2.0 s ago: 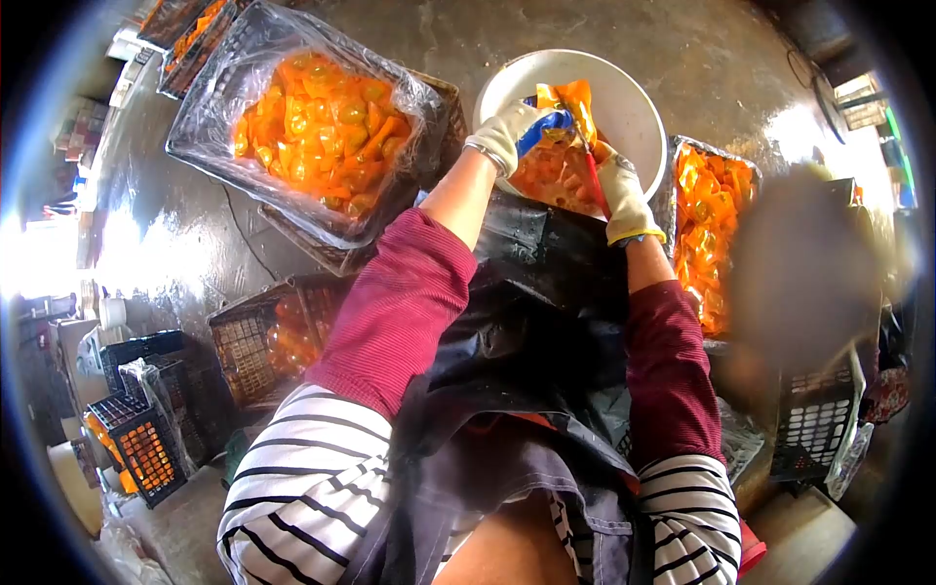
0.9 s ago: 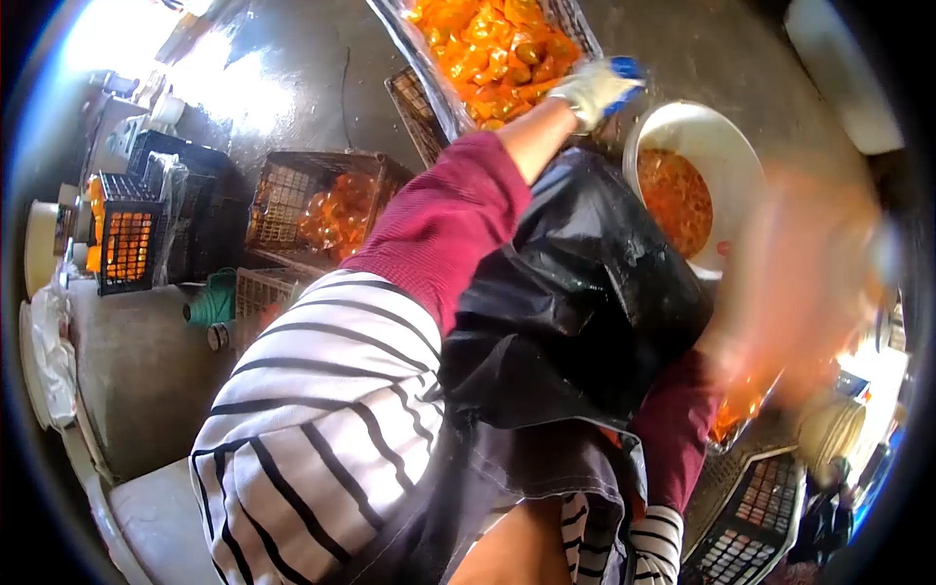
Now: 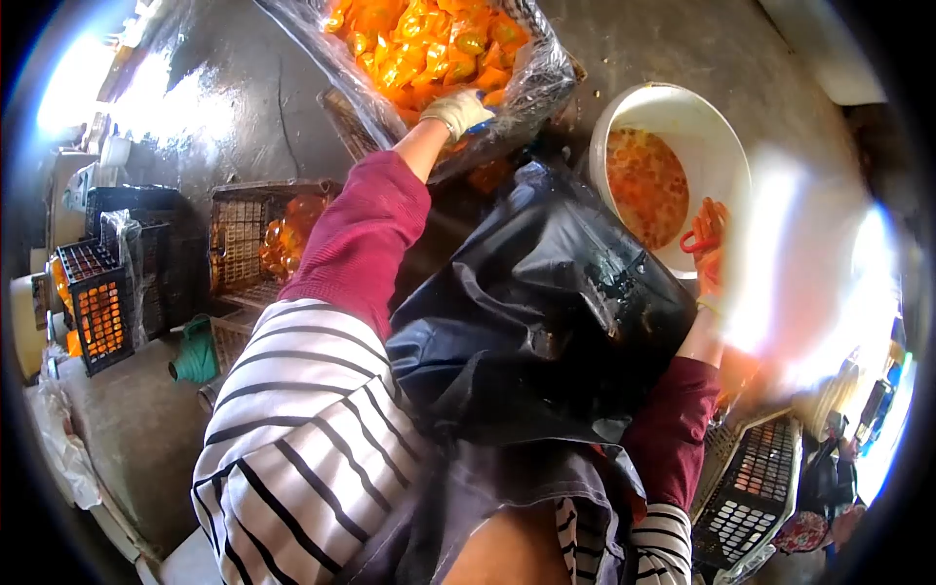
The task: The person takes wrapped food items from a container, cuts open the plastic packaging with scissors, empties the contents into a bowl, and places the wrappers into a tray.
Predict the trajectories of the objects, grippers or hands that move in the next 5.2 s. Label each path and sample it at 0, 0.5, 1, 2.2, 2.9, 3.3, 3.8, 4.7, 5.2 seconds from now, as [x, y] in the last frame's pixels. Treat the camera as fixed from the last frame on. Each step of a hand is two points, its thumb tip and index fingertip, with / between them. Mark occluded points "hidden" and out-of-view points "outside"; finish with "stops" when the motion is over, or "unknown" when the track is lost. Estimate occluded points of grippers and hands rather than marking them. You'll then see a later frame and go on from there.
red-handled scissors: [702, 234] [726, 257] [712, 234] [697, 221] [721, 223] [707, 236] [709, 238] [714, 241] [702, 234]
orange food packet: hidden [620, 77] [715, 165] [711, 174] [743, 173] [726, 171] hidden hidden hidden
orange food packet: hidden hidden hidden hidden hidden hidden hidden [500, 33] [724, 146]
left hand: [496, 110]/[473, 104] [624, 94]/[621, 77] [722, 145]/[727, 129] [716, 164]/[698, 153] [755, 182]/[751, 167] [709, 171]/[694, 149] [466, 54]/[453, 57] [520, 23]/[506, 15] [740, 135]/[726, 126]
right hand: [755, 257]/[735, 226] [746, 249]/[729, 221] [703, 224]/[700, 212] [691, 216]/[688, 204] [722, 215]/[712, 201] [721, 233]/[727, 223] [766, 248]/[754, 228] [736, 231]/[724, 209] [687, 229]/[687, 215]

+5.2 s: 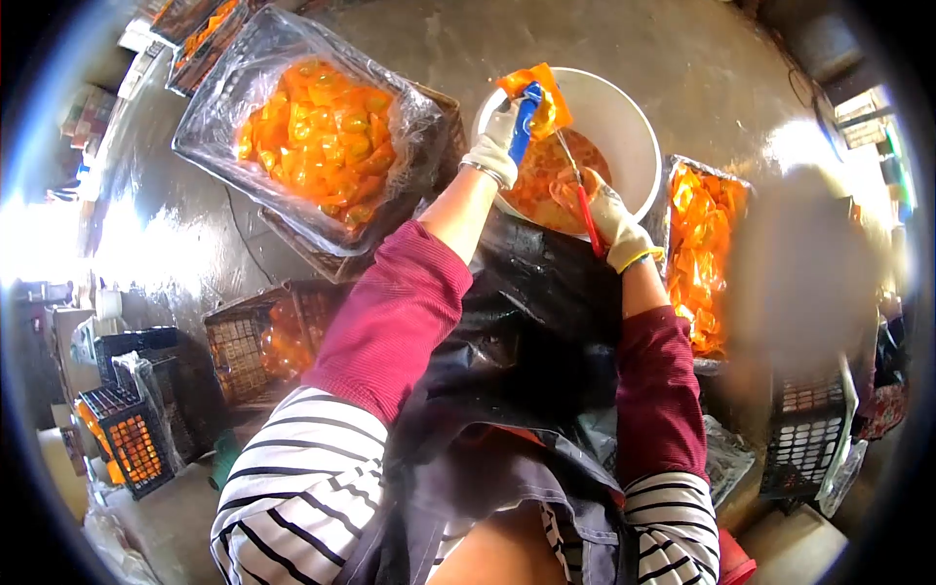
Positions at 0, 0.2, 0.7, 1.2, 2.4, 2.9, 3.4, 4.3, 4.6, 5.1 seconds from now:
red-handled scissors: [581, 187] [585, 176] [585, 172] [580, 172] [610, 199] hidden hidden hidden hidden hidden
orange food packet: [538, 99] [551, 94] [556, 104] [564, 116] [623, 111] hidden hidden hidden hidden hidden
left hand: [539, 80]/[537, 81] [550, 76]/[547, 91] [541, 131]/[551, 114] [562, 134]/[554, 123] [498, 116]/[489, 91] [293, 107]/[278, 98] [342, 165]/[335, 161] [518, 122]/[516, 108] [537, 115]/[532, 102] [540, 120]/[532, 106]
right hand: [562, 190]/[559, 179] [568, 172]/[571, 166] [571, 167]/[571, 158] [565, 169]/[569, 151] [592, 180]/[597, 168] [655, 162]/[642, 151] [653, 178]/[640, 164] [595, 185]/[584, 171] [604, 183]/[593, 170] [605, 181]/[595, 168]

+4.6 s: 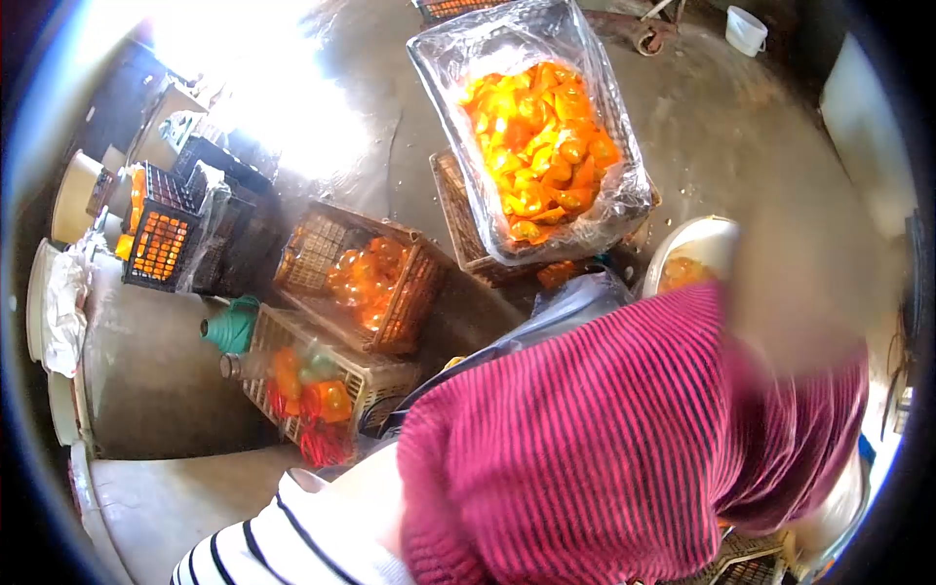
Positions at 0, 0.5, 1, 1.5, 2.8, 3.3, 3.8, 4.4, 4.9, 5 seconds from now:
red-handled scissors: hidden hidden hidden [721, 393] [732, 327] [725, 317] [732, 300] [728, 335] [722, 341] [722, 331]
left hand: [739, 279]/[740, 264] [736, 283]/[736, 265] [736, 276]/[734, 257] [570, 143]/[564, 122] [523, 60]/[522, 70] [470, 11]/[481, 14] [459, 33]/[479, 12] [497, 29]/[487, 17] [500, 68]/[494, 50] [499, 64]/[492, 46]
right hand: [744, 364]/[741, 347] [745, 362]/[743, 345] [747, 348]/[744, 330] [750, 357]/[748, 337] [745, 311]/[735, 302] [734, 301]/[731, 292] [742, 296]/[732, 283] [760, 337]/[750, 326] [749, 338]/[739, 328] [748, 332]/[739, 323]

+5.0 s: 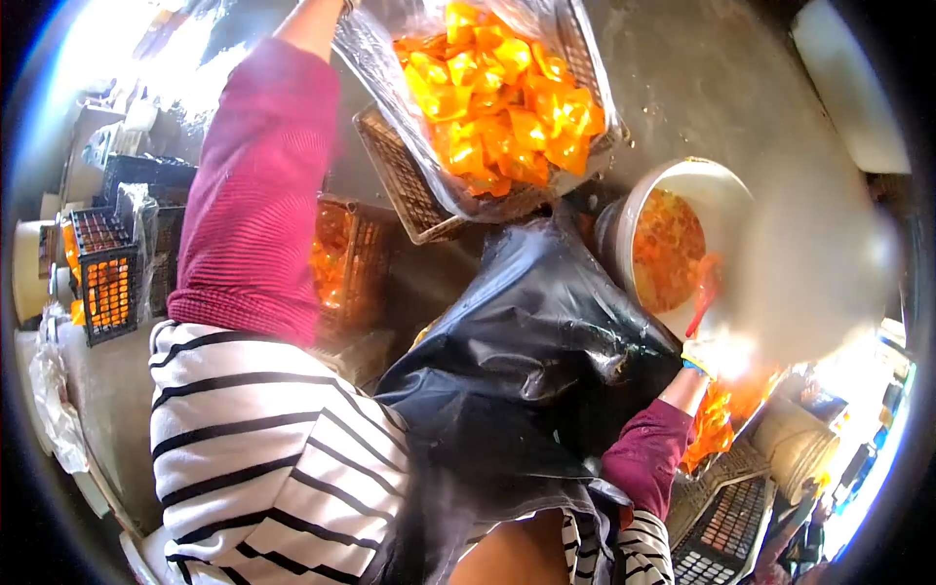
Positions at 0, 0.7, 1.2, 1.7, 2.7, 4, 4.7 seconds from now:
red-handled scissors: [705, 295] [705, 307] [714, 311] [711, 321] [704, 312] [717, 324] [721, 316]
orange food packet: hidden hidden [504, 66] [685, 196] [739, 295] [735, 286] [741, 285]
left hand: [416, 1]/outside [517, 73]/[539, 46] [512, 76]/[503, 64] [700, 182]/[705, 177] [766, 264]/[760, 250] [739, 285]/[736, 260] [750, 306]/[737, 291]
right hand: [734, 301]/[723, 286] [725, 289]/[715, 274] [727, 307]/[723, 292] [718, 318]/[719, 302] [705, 306]/[706, 295] [715, 320]/[714, 305] [719, 321]/[720, 308]

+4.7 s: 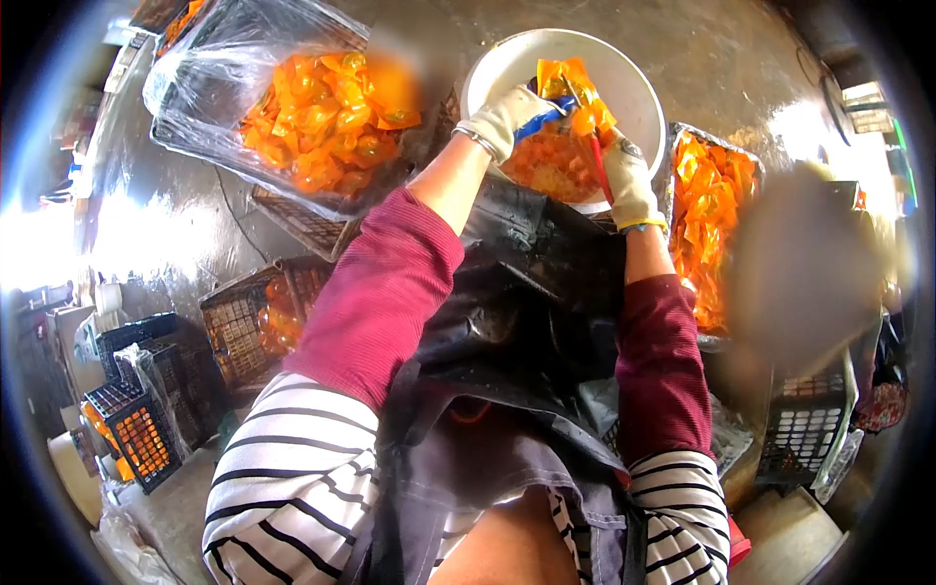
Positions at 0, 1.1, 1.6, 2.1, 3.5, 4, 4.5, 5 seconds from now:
red-handled scissors: [594, 142] [603, 146] [603, 166] [566, 138] [584, 136] [593, 150] [553, 142] [621, 142]
orange food packet: hidden hidden [432, 51] [543, 64] [565, 81] [579, 94] [535, 84] hidden
left hand: [577, 98]/[564, 100] [320, 75]/[322, 79] [430, 44]/[424, 41] [519, 39]/[520, 38] [553, 55]/[543, 73] [499, 60]/[500, 45] [348, 129]/[336, 93] [280, 98]/[297, 85]
right hand: [592, 147]/[589, 137] [632, 120]/[626, 112] [590, 140]/[582, 137] [553, 138]/[547, 134] [578, 125]/[569, 120] [582, 140]/[566, 143] [535, 123]/[520, 130] [679, 135]/[665, 117]

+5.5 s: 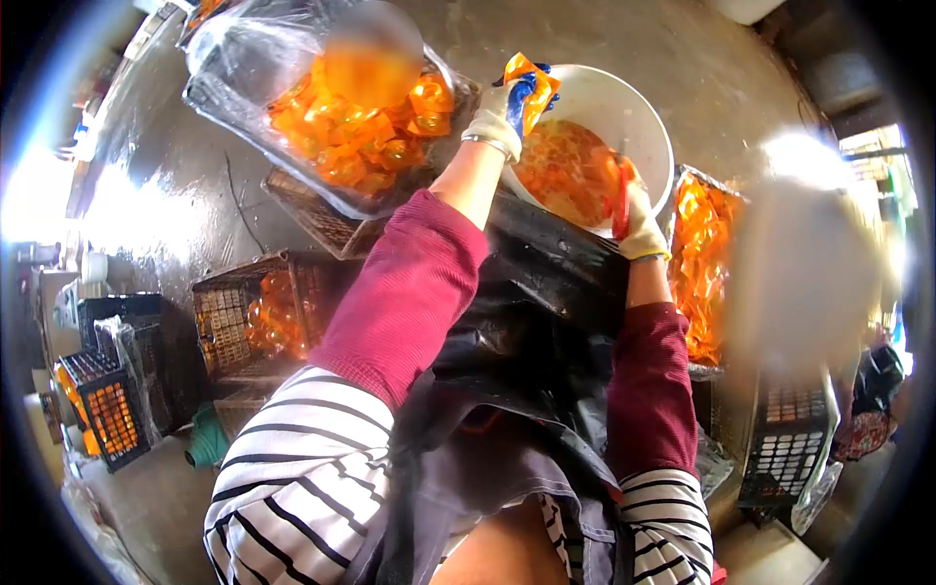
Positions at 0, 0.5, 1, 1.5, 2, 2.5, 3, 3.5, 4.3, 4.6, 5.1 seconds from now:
red-handled scissors: [623, 183] [600, 171] [600, 167] [605, 165] [608, 164] [643, 194] [595, 154] [606, 184] [599, 170] stops
orange food packet: [531, 88] [582, 106] [588, 116] [592, 105] [595, 110] hidden hidden hidden hidden hidden hidden
orange food packet: hidden hidden hidden hidden hidden hidden hidden [503, 63] [580, 111] [583, 120] [584, 121]
left hand: [531, 66]/[535, 69] [581, 64]/[586, 68] [566, 130]/[557, 120] [591, 80]/[592, 77] [596, 108]/[572, 99] [397, 94]/[366, 71] [333, 75]/[332, 83] [499, 53]/[487, 49] [569, 120]/[558, 112] [562, 125]/[552, 116] [572, 96]/[555, 91]
right hand: [614, 163]/[602, 158] [588, 176]/[591, 163] [583, 165]/[586, 161] [595, 159]/[585, 154] [603, 165]/[606, 157] [702, 185]/[682, 159] [676, 153]/[649, 118] [605, 167]/[591, 155] [590, 165]/[591, 156] [580, 173]/[583, 168] [583, 167]/[579, 164]

